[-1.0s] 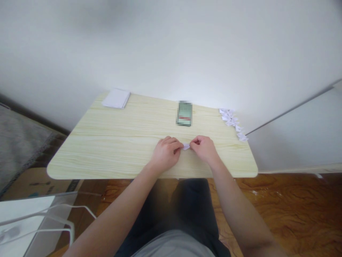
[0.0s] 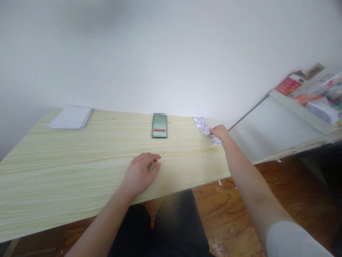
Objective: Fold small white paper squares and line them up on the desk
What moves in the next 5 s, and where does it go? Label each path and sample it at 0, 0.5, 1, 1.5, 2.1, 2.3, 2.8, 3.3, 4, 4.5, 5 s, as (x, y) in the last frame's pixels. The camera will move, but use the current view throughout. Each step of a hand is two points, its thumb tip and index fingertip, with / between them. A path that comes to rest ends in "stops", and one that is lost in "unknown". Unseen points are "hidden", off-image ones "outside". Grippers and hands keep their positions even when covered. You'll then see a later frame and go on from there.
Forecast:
white paper sheet: (71, 117) (71, 117) (71, 117) (73, 118) (74, 118) (74, 118) (74, 119) (74, 118) (119, 124) (157, 91) (168, 91)
left hand: (158, 164)/(160, 160) (155, 163)/(159, 159) (72, 128)/(70, 123) (75, 130)/(69, 124) (76, 130)/(72, 126) (75, 130)/(71, 125) (77, 129)/(70, 125) (73, 127)/(69, 125) (107, 125)/(105, 123) (153, 92)/(150, 83) (159, 85)/(159, 91)
right hand: (212, 133)/(212, 134) (190, 129)/(189, 129) (129, 150)/(130, 151) (129, 150)/(130, 151) (130, 149)/(131, 150) (129, 149)/(130, 150) (130, 149)/(131, 150) (130, 148)/(131, 150) (133, 138)/(138, 125) (162, 90)/(158, 91) (172, 84)/(167, 86)

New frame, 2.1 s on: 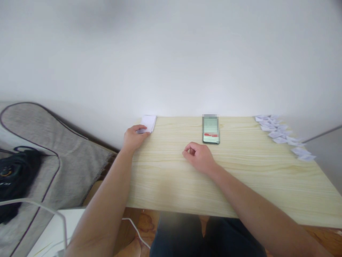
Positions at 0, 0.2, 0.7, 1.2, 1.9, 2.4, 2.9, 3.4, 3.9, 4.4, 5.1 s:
white paper sheet: (148, 124) (147, 124) (147, 124) (147, 124) (178, 131) (226, 88) (244, 84) (249, 85) stops
left hand: (149, 133)/(146, 129) (148, 133)/(146, 129) (149, 132)/(146, 129) (147, 131)/(145, 129) (169, 132)/(167, 130) (217, 95)/(214, 84) (229, 83)/(226, 91) (235, 91)/(230, 73) (232, 89)/(230, 77) (232, 88)/(230, 82) (228, 87)/(226, 83)
right hand: (185, 153)/(186, 154) (185, 153)/(185, 154) (185, 153)/(186, 154) (185, 152)/(186, 154) (189, 144)/(193, 130) (232, 90)/(223, 91) (248, 77)/(237, 82) (253, 75)/(245, 95) (254, 72)/(251, 100) (253, 73)/(252, 101) (251, 73)/(255, 103)

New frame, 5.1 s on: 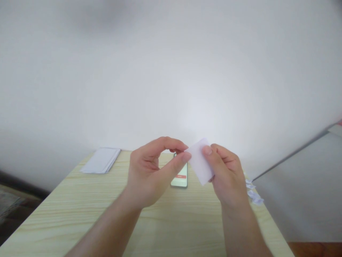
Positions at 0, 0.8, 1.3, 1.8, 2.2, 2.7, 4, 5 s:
white paper sheet: (200, 161) (196, 163) (195, 166) (186, 157) (183, 152) (189, 160) (184, 150) (189, 150)
left hand: (188, 156)/(186, 153) (191, 156)/(187, 167) (191, 154)/(185, 169) (181, 145)/(175, 161) (177, 142)/(172, 157) (184, 150)/(178, 163) (182, 145)/(174, 164) (182, 148)/(181, 146)
right hand: (205, 148)/(211, 169) (202, 149)/(198, 152) (202, 147)/(200, 158) (193, 153)/(192, 168) (193, 155)/(192, 171) (200, 150)/(198, 158) (193, 155)/(192, 168) (199, 151)/(203, 143)

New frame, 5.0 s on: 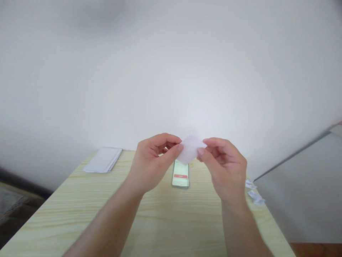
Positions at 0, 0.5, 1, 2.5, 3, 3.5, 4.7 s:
white paper sheet: (190, 149) (187, 156) (186, 168) (191, 167) (189, 166) (188, 164) (183, 153)
left hand: (183, 147)/(183, 145) (184, 148)/(184, 152) (182, 153)/(186, 148) (187, 154)/(185, 144) (187, 152)/(186, 156) (185, 151)/(184, 154) (180, 140)/(178, 143)
right hand: (200, 151)/(205, 142) (201, 149)/(202, 146) (199, 155)/(197, 151) (197, 153)/(197, 157) (196, 156)/(196, 156) (198, 152)/(197, 158) (195, 153)/(192, 167)

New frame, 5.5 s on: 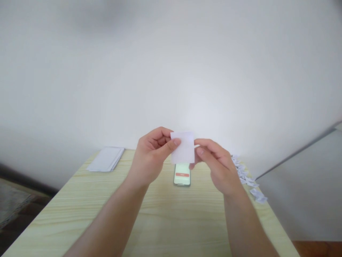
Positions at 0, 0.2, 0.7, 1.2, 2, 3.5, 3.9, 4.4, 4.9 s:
white paper sheet: (183, 148) (182, 147) (186, 150) (184, 161) (179, 166) (184, 166) (184, 170) (184, 171) (186, 162)
left hand: (181, 141)/(176, 140) (180, 139)/(175, 141) (187, 151)/(183, 150) (187, 151)/(188, 155) (184, 149)/(182, 152) (187, 157)/(187, 161) (187, 156)/(188, 163) (189, 160)/(188, 163) (188, 153)/(187, 155)
right hand: (199, 150)/(191, 146) (195, 157)/(193, 148) (199, 155)/(194, 155) (193, 157)/(193, 159) (192, 172)/(188, 167) (194, 159)/(196, 158) (194, 161)/(195, 161) (194, 160)/(194, 159) (196, 157)/(195, 156)

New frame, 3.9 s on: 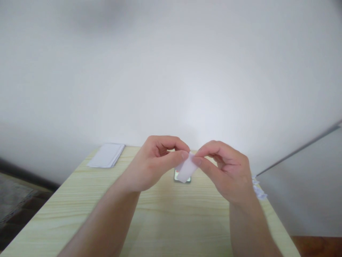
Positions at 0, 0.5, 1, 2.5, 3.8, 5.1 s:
white paper sheet: (186, 168) (187, 169) (189, 160) (189, 161) (195, 162) (202, 158)
left hand: (190, 154)/(191, 161) (193, 158)/(191, 161) (191, 150)/(190, 153) (189, 151)/(190, 160) (192, 153)/(193, 160) (198, 159)/(202, 165)
right hand: (197, 159)/(198, 159) (197, 158)/(197, 158) (199, 155)/(198, 153) (198, 155)/(198, 157) (204, 153)/(205, 155) (207, 144)/(205, 149)

